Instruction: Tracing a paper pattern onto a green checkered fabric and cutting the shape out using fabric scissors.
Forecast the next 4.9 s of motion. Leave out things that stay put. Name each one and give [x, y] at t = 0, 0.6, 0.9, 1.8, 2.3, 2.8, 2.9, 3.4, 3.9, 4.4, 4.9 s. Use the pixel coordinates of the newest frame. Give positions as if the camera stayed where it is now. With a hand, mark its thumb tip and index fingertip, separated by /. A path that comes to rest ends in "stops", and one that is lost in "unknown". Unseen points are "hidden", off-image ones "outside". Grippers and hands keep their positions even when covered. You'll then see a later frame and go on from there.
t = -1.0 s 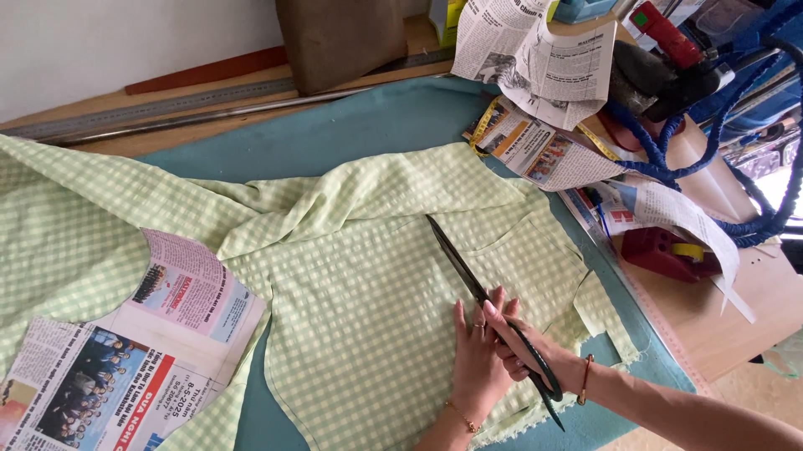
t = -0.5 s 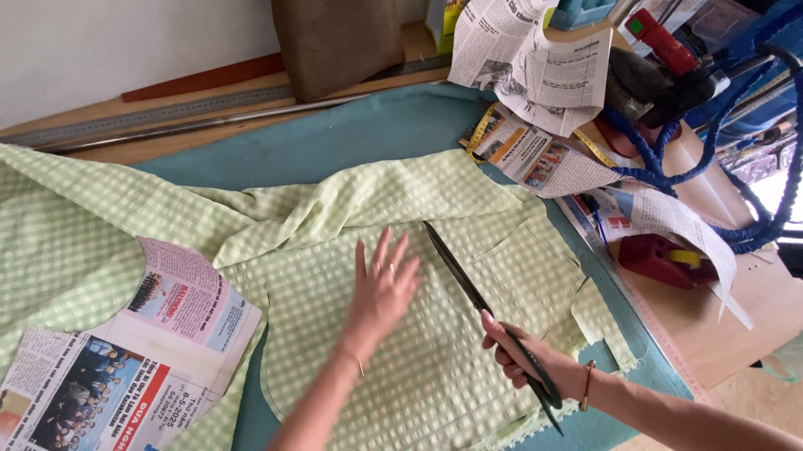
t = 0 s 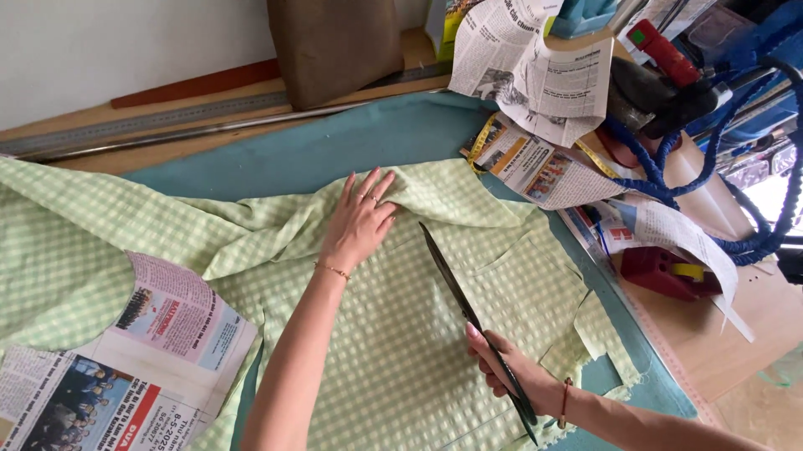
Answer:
black fabric scissors: [477, 326] [476, 326] [510, 287] [486, 171] [481, 159] [470, 169] [466, 173] [463, 174] [450, 181] [432, 192] [414, 202]
left hand: [393, 216]/[390, 210] [398, 232]/[390, 219] [454, 279]/[420, 249] [471, 275]/[429, 244] [470, 269]/[427, 240] stops
right hand: [473, 327]/[473, 357] [474, 326]/[476, 351] [521, 293]/[514, 312] [508, 176]/[497, 183] [503, 167]/[493, 168] [488, 176]/[483, 179] [483, 175]/[479, 178] [481, 180]/[475, 184] [476, 181]/[467, 182] [469, 182]/[442, 185] [438, 208]/[439, 209]

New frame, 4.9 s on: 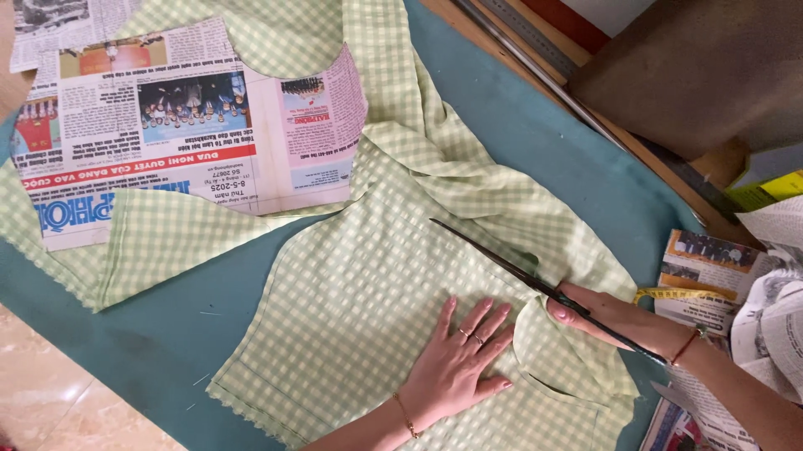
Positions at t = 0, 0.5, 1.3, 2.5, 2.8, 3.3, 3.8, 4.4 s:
black fabric scissors: [543, 287] [528, 280] [512, 266] [489, 254] [487, 253] [489, 254] [491, 254] [555, 382]
left hand: [510, 384]/[509, 327] [506, 385]/[507, 328] [505, 386]/[506, 331] [409, 237]/[393, 205] [405, 232]/[387, 195] [404, 233]/[386, 195] [406, 231]/[389, 196] [417, 241]/[408, 210]
right hand: [554, 318]/[553, 317] [536, 306]/[536, 303] [516, 288]/[524, 298] [494, 272]/[500, 288] [492, 269]/[504, 291] [489, 268]/[506, 288] [490, 269]/[509, 288] [539, 421]/[533, 410]

